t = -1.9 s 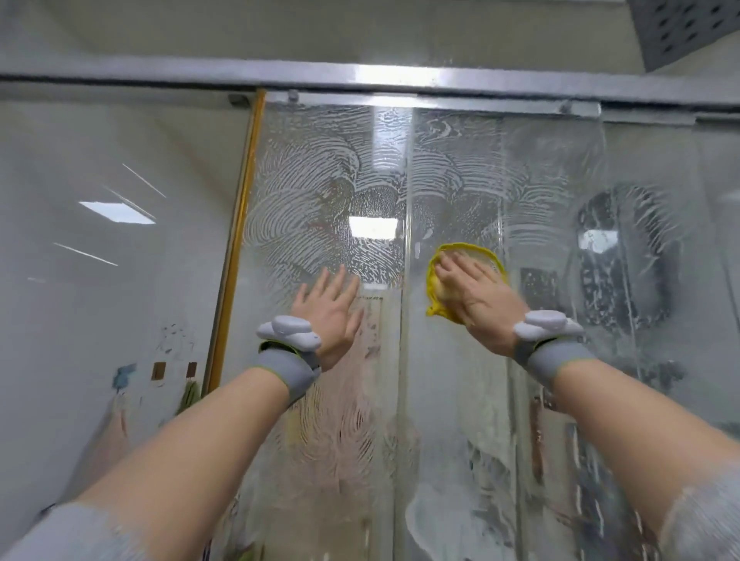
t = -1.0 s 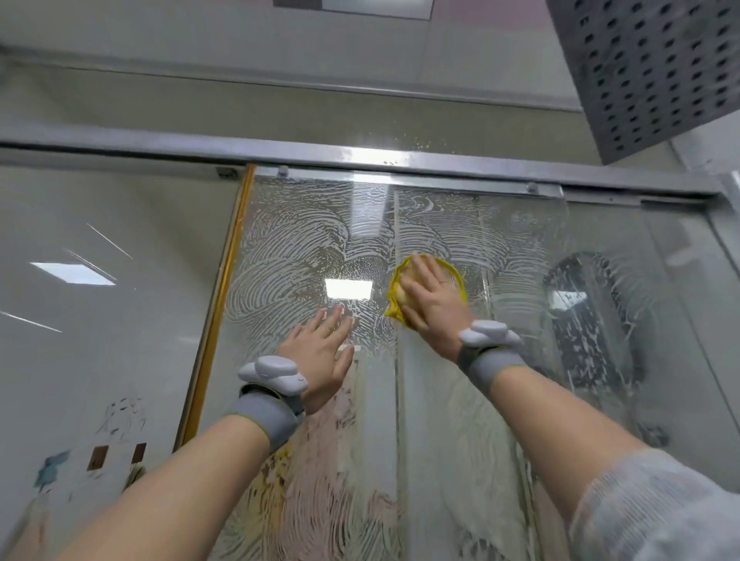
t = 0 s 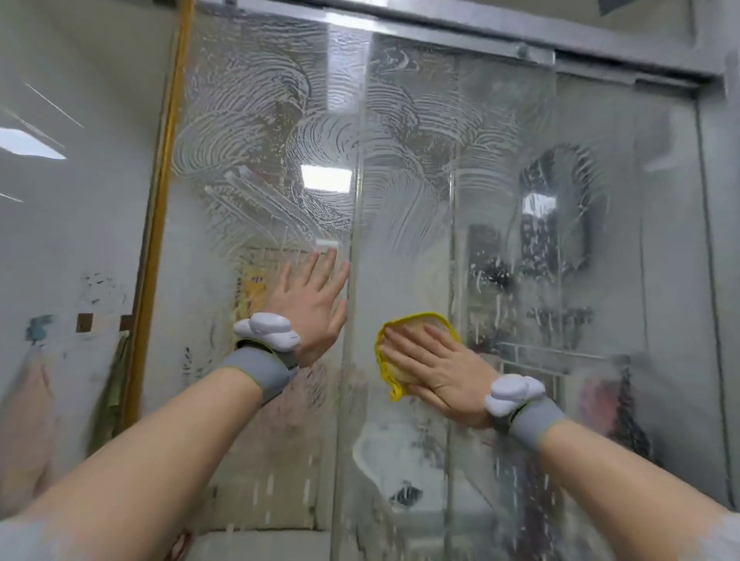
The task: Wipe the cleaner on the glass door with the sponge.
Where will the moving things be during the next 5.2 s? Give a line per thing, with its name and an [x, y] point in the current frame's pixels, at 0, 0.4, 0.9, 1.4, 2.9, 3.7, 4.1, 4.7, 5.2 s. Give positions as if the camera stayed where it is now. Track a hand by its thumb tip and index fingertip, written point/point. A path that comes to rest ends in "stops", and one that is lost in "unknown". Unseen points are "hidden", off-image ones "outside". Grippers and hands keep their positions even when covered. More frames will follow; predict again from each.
round yellow-edged sponge pad: [417, 352] [450, 396] [527, 386] [542, 273] [537, 179] [464, 267] [474, 491] outside outside
left hand: [346, 295]/[348, 255] [381, 346]/[377, 299] [438, 345]/[433, 300] [451, 281]/[446, 241] [462, 194]/[464, 159] [377, 310]/[380, 266] [405, 426]/[402, 370] [438, 538]/[441, 465] outside/[444, 491]
right hand: [405, 375]/[384, 337] [444, 426]/[419, 391] [520, 414]/[495, 374] [518, 290]/[519, 247] [518, 191]/[514, 152] [456, 296]/[436, 259] [480, 525]/[442, 490] outside outside

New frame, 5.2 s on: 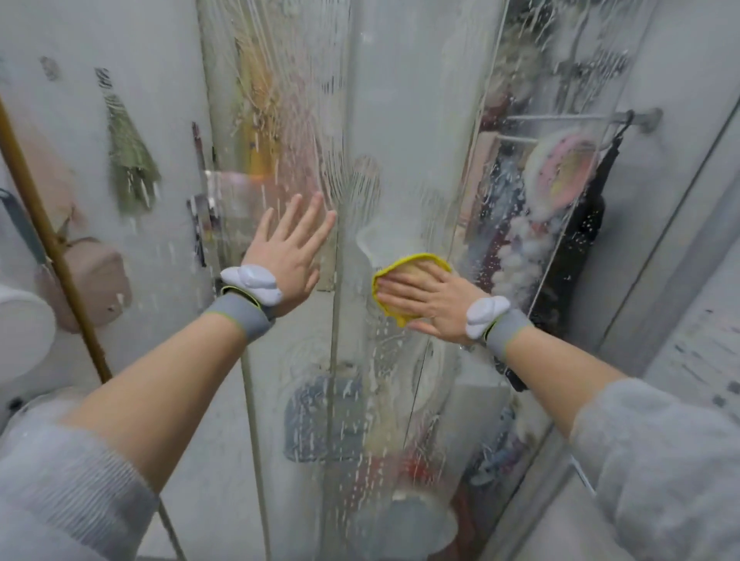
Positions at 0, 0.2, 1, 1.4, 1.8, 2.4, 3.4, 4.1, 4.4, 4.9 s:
round yellow-edged sponge pad: [413, 287] [418, 235] [323, 101] [271, 197] [237, 248] [188, 267] [60, 187] [116, 281] [165, 407] [122, 366]
left hand: [314, 269]/[328, 213] [324, 231]/[345, 178] [180, 252]/[170, 244] [143, 295]/[125, 295] [96, 269]/[81, 276] [30, 311]/[24, 315] [33, 271]/[51, 277] [75, 305]/[106, 329] [91, 345]/[122, 367] [84, 347]/[127, 358]
right hand: [404, 316]/[382, 282] [415, 267]/[387, 238] [303, 139]/[282, 85] [265, 238]/[241, 208] [237, 285]/[206, 247] [187, 303]/[154, 259] [43, 217]/[18, 170] [98, 306]/[81, 270] [160, 434]/[135, 408] [112, 384]/[92, 361]

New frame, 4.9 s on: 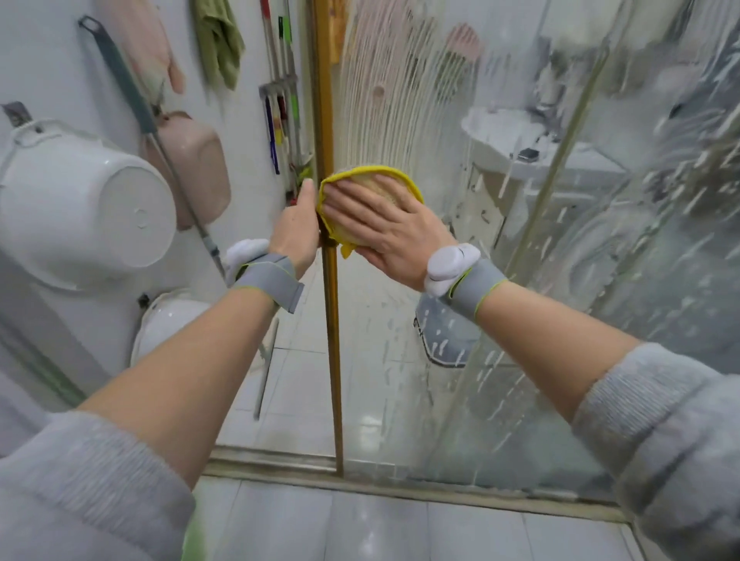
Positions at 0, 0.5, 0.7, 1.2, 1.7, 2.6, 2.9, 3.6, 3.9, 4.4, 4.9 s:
round yellow-edged sponge pad: [369, 206] [375, 234] [373, 274] [364, 307] [404, 313] [524, 132] [563, 92] [524, 212] [584, 190] [561, 214] outside
left hand: [310, 178]/[328, 216] [311, 212]/[335, 207] [308, 208]/[330, 200] [329, 226]/[326, 201] [361, 242]/[342, 195] [440, 113]/[460, 31] [466, 84]/outside [455, 130]/[479, 50] [450, 174]/[473, 105] [469, 197]/[491, 140] [575, 132]/[617, 63]
right hand: [354, 234]/[329, 197] [348, 260]/[342, 219] [350, 297]/[341, 260] [351, 323]/[339, 292] [386, 328]/[377, 297] [490, 153]/[502, 79] [513, 122]/[545, 25] [495, 234]/[498, 183] [545, 208]/[563, 147] [529, 231]/[538, 182] [727, 75]/outside

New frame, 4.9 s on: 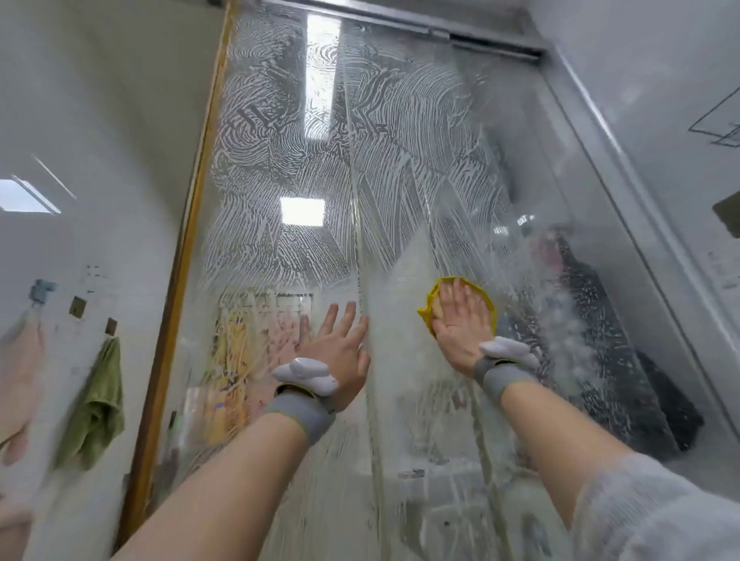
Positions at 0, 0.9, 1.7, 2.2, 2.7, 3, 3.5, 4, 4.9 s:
round yellow-edged sponge pad: [460, 309] [529, 445] [572, 468] [536, 366] [532, 299] [522, 355] outside outside outside
left hand: [362, 342]/[366, 307] [435, 397]/[437, 358] [461, 377]/[464, 341] [460, 336]/[465, 309] [452, 325]/[458, 295] [457, 337]/[453, 305] outside/[543, 515] outside outside
right hand: [430, 312]/[442, 280] [505, 460]/[508, 406] [543, 478]/[546, 424] [515, 379]/[514, 334] [509, 300]/[518, 272] [507, 376]/[498, 332] outside outside outside

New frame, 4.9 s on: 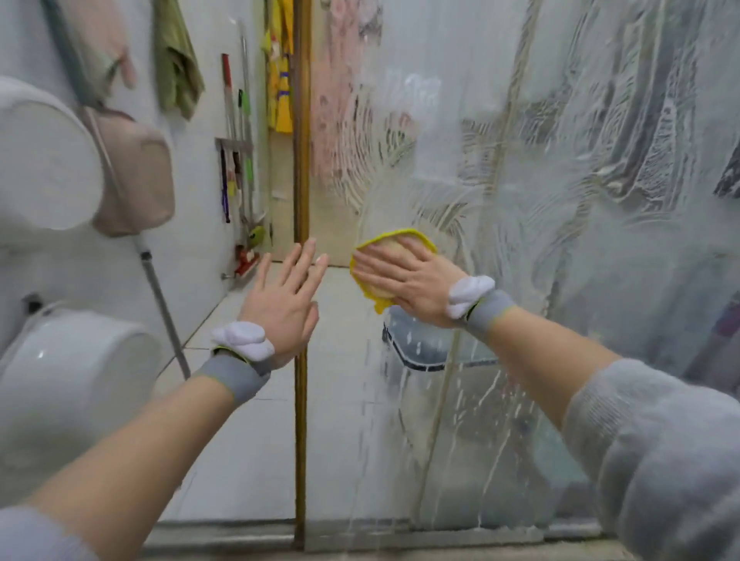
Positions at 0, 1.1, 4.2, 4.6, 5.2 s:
round yellow-edged sponge pad: [393, 266] [356, 375] [383, 318] [370, 438] [333, 520]
left hand: [314, 302]/[320, 264] [287, 352]/[308, 364] [308, 400]/[285, 390] [311, 397]/[305, 414] [303, 511]/[298, 481]
right hand: [397, 288]/[362, 262] [364, 388]/[333, 379] [379, 342]/[350, 307] [372, 455]/[344, 439] [332, 555]/[305, 533]

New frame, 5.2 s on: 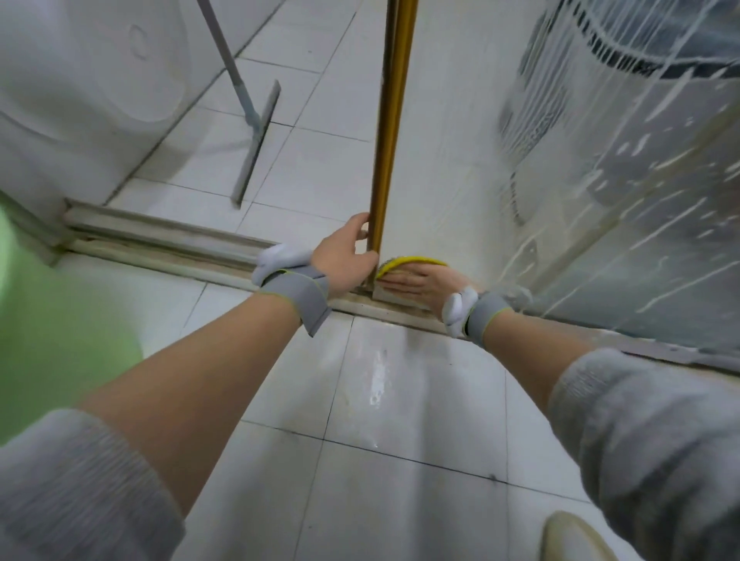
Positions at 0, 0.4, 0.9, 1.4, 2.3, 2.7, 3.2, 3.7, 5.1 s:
round yellow-edged sponge pad: [413, 274] [515, 209] hidden hidden outside outside [693, 129] [551, 292] [635, 325]
left hand: [375, 251]/[371, 213] [390, 209]/[363, 159] unknown
right hand: [405, 309]/[374, 279] [489, 242]/[499, 169] unknown

